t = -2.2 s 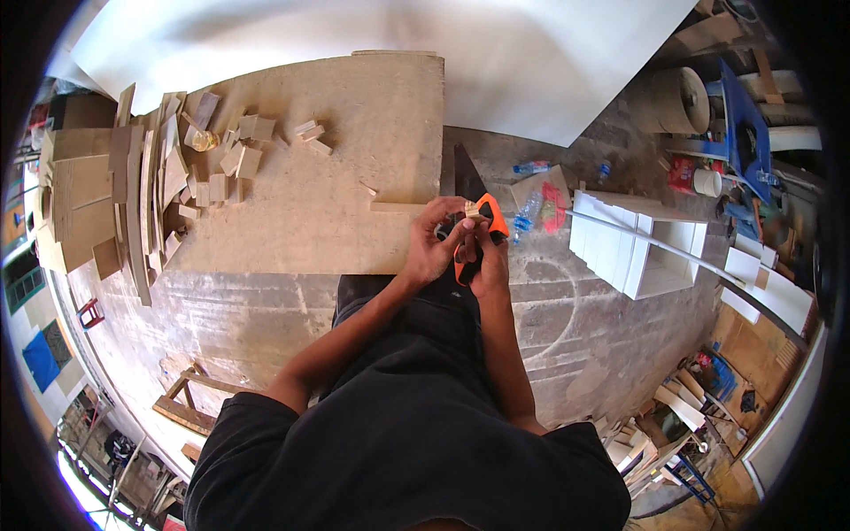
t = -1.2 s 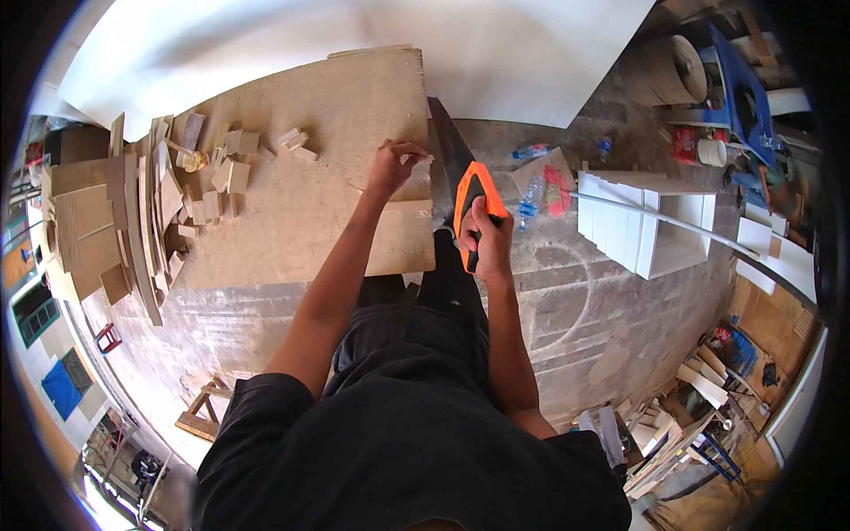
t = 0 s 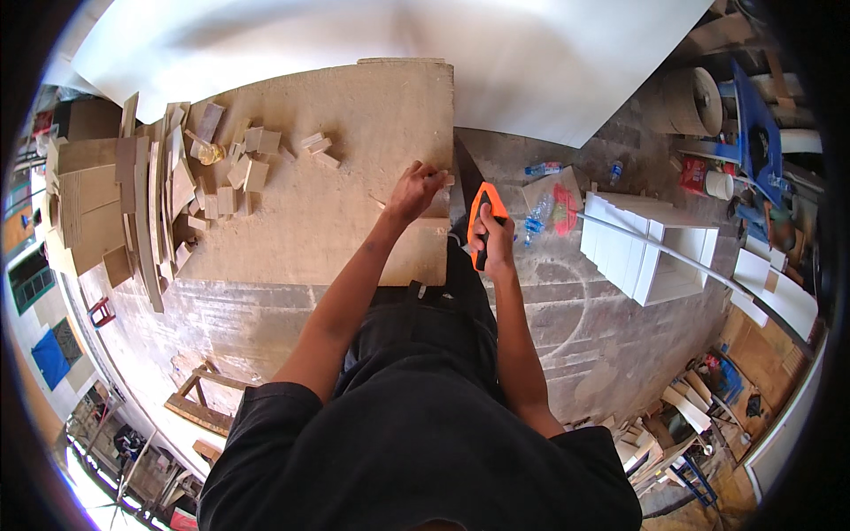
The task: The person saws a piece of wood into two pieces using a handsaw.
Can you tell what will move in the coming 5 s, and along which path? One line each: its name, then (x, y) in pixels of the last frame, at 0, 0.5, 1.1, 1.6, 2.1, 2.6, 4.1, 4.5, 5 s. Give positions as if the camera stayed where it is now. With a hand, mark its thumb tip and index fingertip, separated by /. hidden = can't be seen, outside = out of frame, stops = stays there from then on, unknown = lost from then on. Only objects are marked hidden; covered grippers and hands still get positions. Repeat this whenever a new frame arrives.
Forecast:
handsaw with orange handle: (481, 199) (485, 187) (472, 186) (473, 185) (474, 182) (471, 178) (485, 196) (521, 220) (496, 242)
small wooden block: (448, 179) (446, 170) (449, 169) (449, 169) (449, 170) (448, 171) (457, 225) (407, 211) (306, 169)
left hand: (443, 186)/(447, 176) (448, 171)/(444, 168) (449, 167)/(449, 166) (449, 167)/(444, 169) (448, 168)/(448, 166) (449, 171)/(450, 166) (457, 219)/(455, 221) (408, 201)/(414, 207) (310, 169)/(307, 164)
right hand: (486, 201)/(485, 224) (488, 206)/(483, 222) (468, 209)/(468, 224) (470, 208)/(469, 226) (473, 201)/(474, 216) (471, 185)/(473, 198) (466, 210)/(473, 222) (505, 218)/(502, 232) (500, 238)/(497, 249)

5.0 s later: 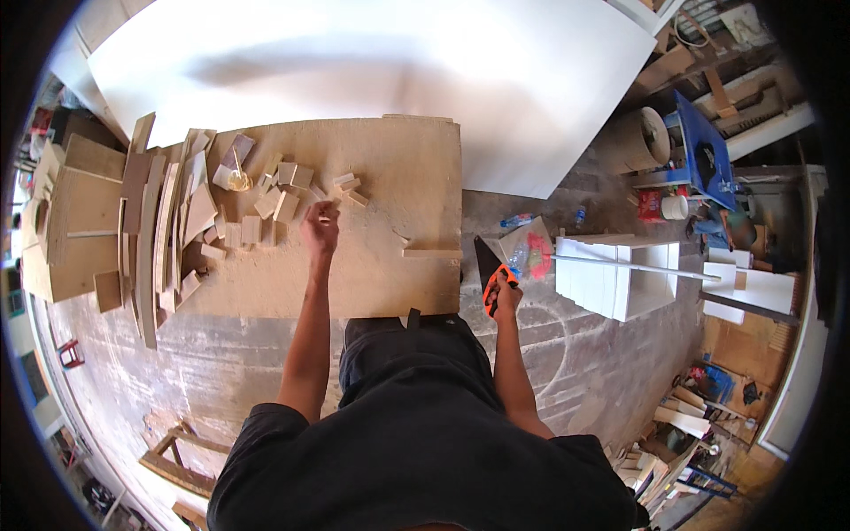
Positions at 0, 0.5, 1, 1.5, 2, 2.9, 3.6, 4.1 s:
handsaw with orange handle: (495, 275) (484, 298) (480, 292) (474, 241) (464, 244) (478, 246) stops
small wooden block: (332, 207) (358, 206) (343, 187) stops
thin wooden strip: (430, 254) (430, 254) (430, 254) (430, 254) (430, 254) (445, 255) (447, 256) (459, 255)
small wooden block: (356, 198) (362, 198) (342, 179) stops
left hand: (335, 207)/(332, 203) (372, 224)/(371, 210) (378, 214)/(384, 201) (541, 443)/(579, 440) (409, 259)/(412, 248) (429, 259)/(431, 252) (431, 261)/(433, 252) (453, 230)/(450, 209)
right hand: (498, 271)/(496, 281) (490, 287)/(487, 298) (485, 285)/(482, 294) (460, 248)/(461, 250) (450, 247)/(451, 251) (463, 254)/(465, 253) stops

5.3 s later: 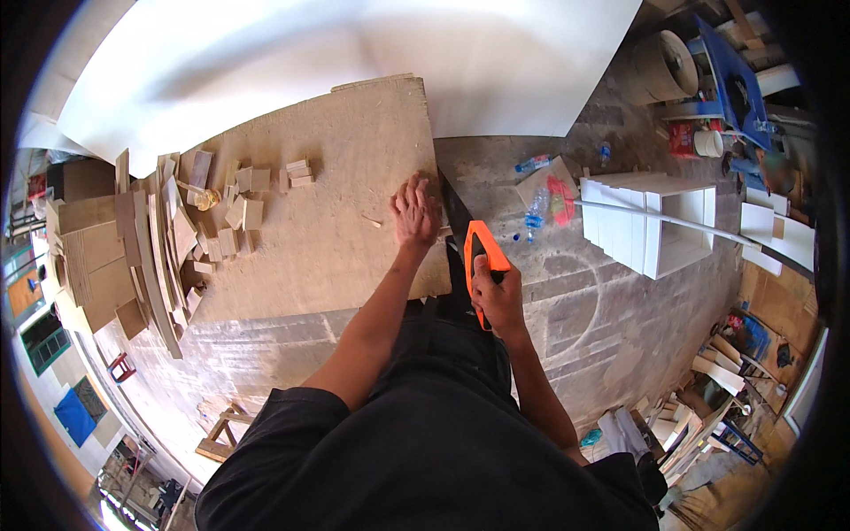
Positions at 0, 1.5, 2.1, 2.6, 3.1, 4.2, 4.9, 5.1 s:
handsaw with orange handle: (473, 234) (462, 228) (463, 237) (463, 238) (461, 228) (464, 252) (465, 244) (462, 240)
thin wooden strip: (445, 232) (436, 216) (433, 224) (424, 229) (432, 229) hidden hidden hidden
right hand: (478, 255)/(478, 276) (459, 249)/(459, 266) (460, 262)/(465, 280) (465, 258)/(470, 279) (447, 262)/(465, 271) (455, 294)/(471, 304) (456, 282)/(472, 290) (455, 280)/(471, 287)

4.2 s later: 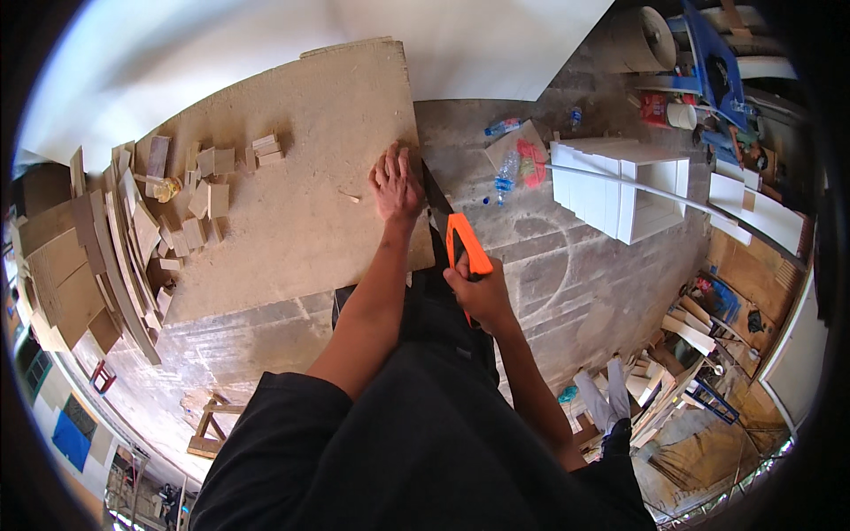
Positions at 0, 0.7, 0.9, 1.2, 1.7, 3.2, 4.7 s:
handsaw with orange handle: (456, 226) (455, 216) (451, 212) (449, 206) (448, 197) (458, 220) (451, 217)
right hand: (448, 270)/(465, 279) (446, 256)/(464, 264) (445, 254)/(463, 261) (446, 249)/(464, 254) (448, 246)/(468, 248) (449, 264)/(470, 271) (458, 242)/(463, 268)

